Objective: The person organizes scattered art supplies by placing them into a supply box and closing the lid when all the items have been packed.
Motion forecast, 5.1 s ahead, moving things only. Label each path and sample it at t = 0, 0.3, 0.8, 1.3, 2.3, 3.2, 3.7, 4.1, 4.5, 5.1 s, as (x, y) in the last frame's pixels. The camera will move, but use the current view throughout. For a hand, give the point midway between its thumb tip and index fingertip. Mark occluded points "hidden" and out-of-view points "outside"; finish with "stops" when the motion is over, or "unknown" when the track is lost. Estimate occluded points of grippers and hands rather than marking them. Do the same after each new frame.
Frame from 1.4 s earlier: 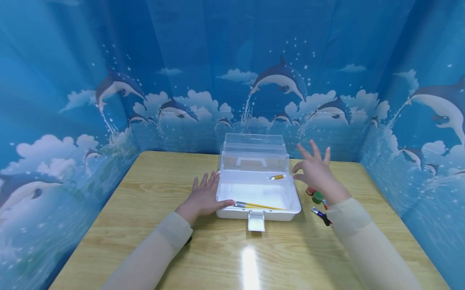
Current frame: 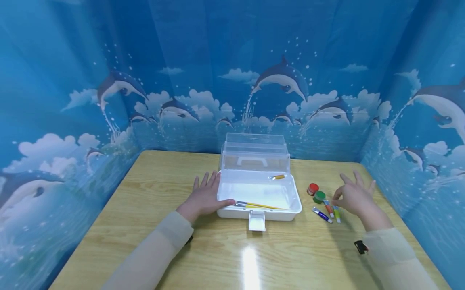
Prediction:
yellow paint tube: (337, 214) (337, 214) (337, 214) (337, 215) (337, 203) (311, 175) (293, 169) (281, 168) (272, 168) (264, 172)
right hand: (333, 206) (338, 212) (341, 217) (339, 220) (341, 211) (314, 183) (294, 175) (283, 174) (273, 174) (265, 176)

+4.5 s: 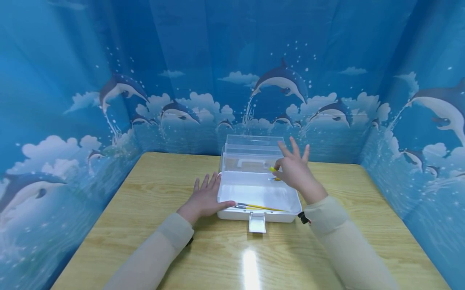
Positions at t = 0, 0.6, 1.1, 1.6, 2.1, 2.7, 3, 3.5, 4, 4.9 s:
yellow paint tube: (272, 169) (264, 173) (262, 175) (260, 175) stops
right hand: (273, 175) (265, 178) (264, 178) (263, 179) (262, 180) (264, 179) (271, 178) (283, 179) (304, 185) (322, 206)

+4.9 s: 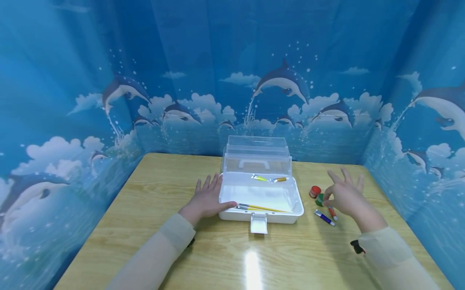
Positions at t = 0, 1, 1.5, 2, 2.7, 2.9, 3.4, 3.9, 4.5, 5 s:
dark blue paint tube: (325, 217) (325, 217) (322, 216) (322, 215) (324, 198) (321, 193) (307, 181) (293, 173) (277, 169) (263, 169)
right hand: (324, 207) (327, 220) (326, 222) (326, 222) (328, 207) (325, 201) (309, 188) (296, 180) (280, 175) (265, 175)

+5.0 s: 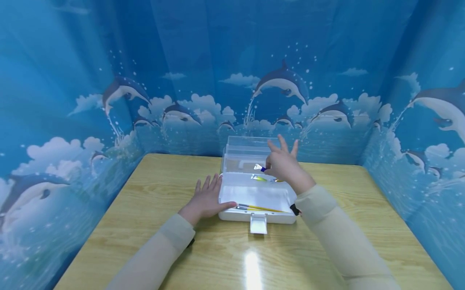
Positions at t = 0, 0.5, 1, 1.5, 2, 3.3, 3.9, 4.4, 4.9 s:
dark blue paint tube: (262, 169) (253, 172) (246, 176) stops
right hand: (265, 175) (256, 178) (249, 180) (248, 180) (250, 180) (290, 183) (308, 194) (322, 204) (331, 212)

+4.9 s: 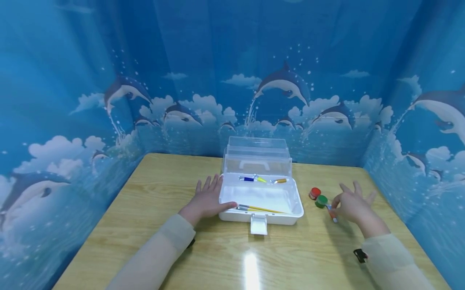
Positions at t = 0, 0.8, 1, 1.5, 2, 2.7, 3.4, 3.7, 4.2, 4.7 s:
orange-red paint tube: (332, 213) (332, 213) (331, 213) (332, 213) (337, 213) (335, 194) (313, 174) (299, 166) (277, 162) (257, 163)
right hand: (331, 214) (332, 220) (332, 218) (334, 215) (340, 216) (335, 200) (312, 182) (299, 175) (278, 170) (258, 169)

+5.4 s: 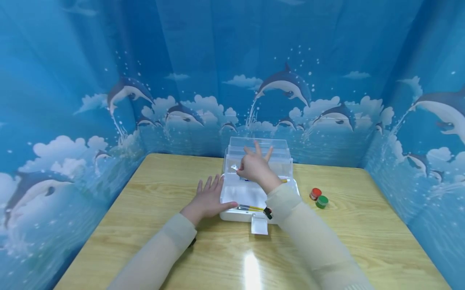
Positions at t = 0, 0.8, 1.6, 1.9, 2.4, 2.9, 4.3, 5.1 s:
orange-red paint tube: (238, 170) (233, 175) (238, 180) stops
right hand: (239, 175) (235, 180) (241, 176) (250, 174) (273, 176) (297, 180) (322, 198) (320, 204)

